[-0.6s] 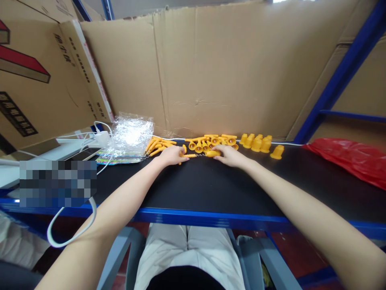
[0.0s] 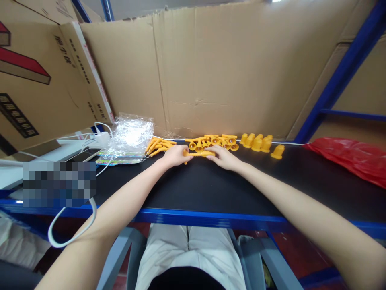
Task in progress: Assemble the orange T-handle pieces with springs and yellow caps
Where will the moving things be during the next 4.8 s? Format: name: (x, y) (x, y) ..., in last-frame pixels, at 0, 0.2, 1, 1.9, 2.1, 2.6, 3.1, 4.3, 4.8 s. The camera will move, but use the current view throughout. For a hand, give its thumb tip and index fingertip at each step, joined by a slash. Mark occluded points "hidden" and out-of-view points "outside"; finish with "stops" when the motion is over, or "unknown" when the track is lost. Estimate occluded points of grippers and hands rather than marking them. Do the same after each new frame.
right hand: (208, 157)/(203, 150) (210, 156)/(206, 147) (209, 154)/(211, 153) (209, 149)/(213, 157) (209, 153)/(209, 154) (210, 148)/(213, 156) (209, 153)/(211, 154) (209, 151)/(212, 157) (209, 156)/(211, 150)

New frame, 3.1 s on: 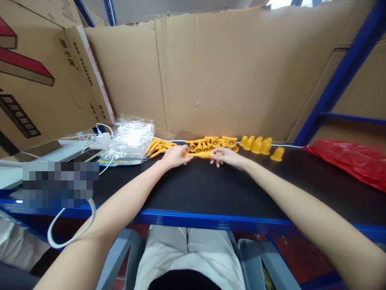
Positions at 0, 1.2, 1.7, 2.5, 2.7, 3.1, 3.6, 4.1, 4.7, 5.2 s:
orange T-handle corkscrew: (189, 155) (190, 155) (190, 155) (191, 155) (191, 154) (191, 154) (192, 154) (216, 126) (208, 139) (209, 138)
yellow bell-shaped cap: (207, 155) (207, 155) (207, 154) (207, 155) (206, 154) (207, 154) (207, 153) (232, 130) (223, 141) hidden
left hand: (193, 157)/(188, 153) (194, 162)/(189, 152) (194, 160)/(189, 152) (195, 159)/(190, 152) (195, 159)/(190, 152) (195, 158)/(191, 151) (195, 158)/(191, 150) (180, 150)/(180, 137) (181, 155)/(180, 150) (180, 153)/(180, 154)
right hand: (210, 155)/(211, 156) (210, 152)/(213, 159) (210, 158)/(211, 151) (208, 151)/(213, 160) (209, 151)/(212, 159) (209, 155)/(210, 155) (209, 153)/(210, 154) (227, 134)/(233, 129) (211, 142)/(207, 138) (213, 147)/(206, 139)

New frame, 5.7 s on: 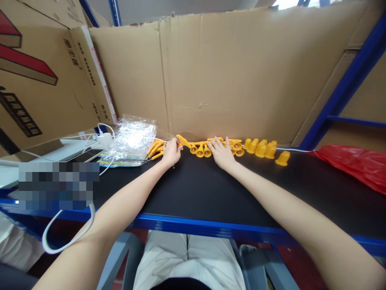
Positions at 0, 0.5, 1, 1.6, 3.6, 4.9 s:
orange T-handle corkscrew: (181, 142) (177, 139) (175, 136) (191, 155) (194, 163) (193, 161)
yellow bell-shaped cap: (282, 159) (282, 159) (282, 159) (282, 159) (255, 161) (222, 161)
left hand: (180, 147)/(180, 144) (179, 142)/(175, 137) (179, 137)/(176, 138) (192, 152)/(190, 142) (196, 164)/(193, 161) (196, 163)/(191, 158)
right hand: (216, 150)/(208, 142) (216, 150)/(208, 143) (215, 150)/(208, 143) (216, 150)/(208, 143) (244, 157)/(247, 152) (228, 163)/(221, 159)

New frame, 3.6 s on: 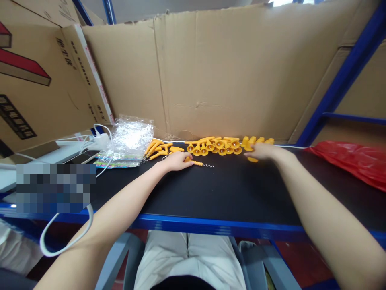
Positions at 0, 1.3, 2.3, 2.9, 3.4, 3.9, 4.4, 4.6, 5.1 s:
yellow bell-shaped cap: (253, 159) (220, 159) (216, 159) (213, 159) (211, 156) (210, 159) (210, 157) stops
left hand: (194, 163)/(192, 161) (194, 162)/(190, 157) (193, 162)/(189, 157) (190, 164)/(190, 160) (192, 163)/(191, 155) stops
right hand: (242, 154)/(245, 150) (226, 161)/(219, 157) (219, 160)/(212, 155) (214, 162)/(207, 156) (213, 161)/(210, 149) (211, 158)/(212, 156) stops

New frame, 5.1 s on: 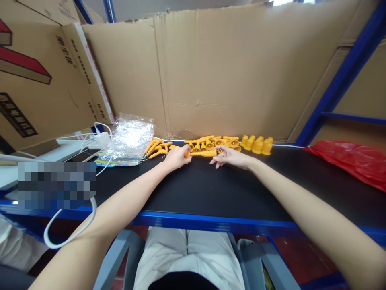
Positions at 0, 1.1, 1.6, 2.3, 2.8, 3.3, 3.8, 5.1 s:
right hand: (212, 156)/(211, 152) (212, 150)/(216, 159) (212, 155)/(213, 155) (213, 146)/(216, 161) (212, 154)/(214, 153) (213, 149)/(216, 156) (210, 155)/(210, 149) (212, 150)/(214, 151)

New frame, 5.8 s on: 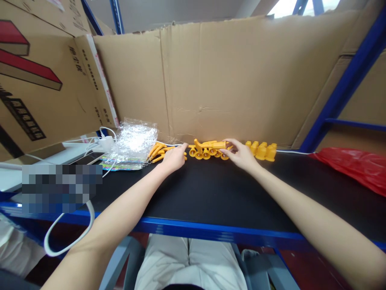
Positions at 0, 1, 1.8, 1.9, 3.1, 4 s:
orange T-handle corkscrew: (184, 155) (186, 159) (191, 164) (191, 164) (190, 163) (193, 160)
yellow bell-shaped cap: (261, 151) (261, 151) (261, 147) (259, 149) (217, 163) (212, 161)
left hand: (182, 155)/(188, 148) (181, 163)/(189, 161) (189, 165)/(189, 162) (189, 165)/(190, 163) (188, 164)/(188, 163) (192, 163)/(193, 158)
right hand: (219, 150)/(222, 143) (211, 155)/(202, 143) (249, 152)/(251, 149) (249, 153)/(250, 150) (218, 167)/(212, 163) (211, 166)/(206, 157)

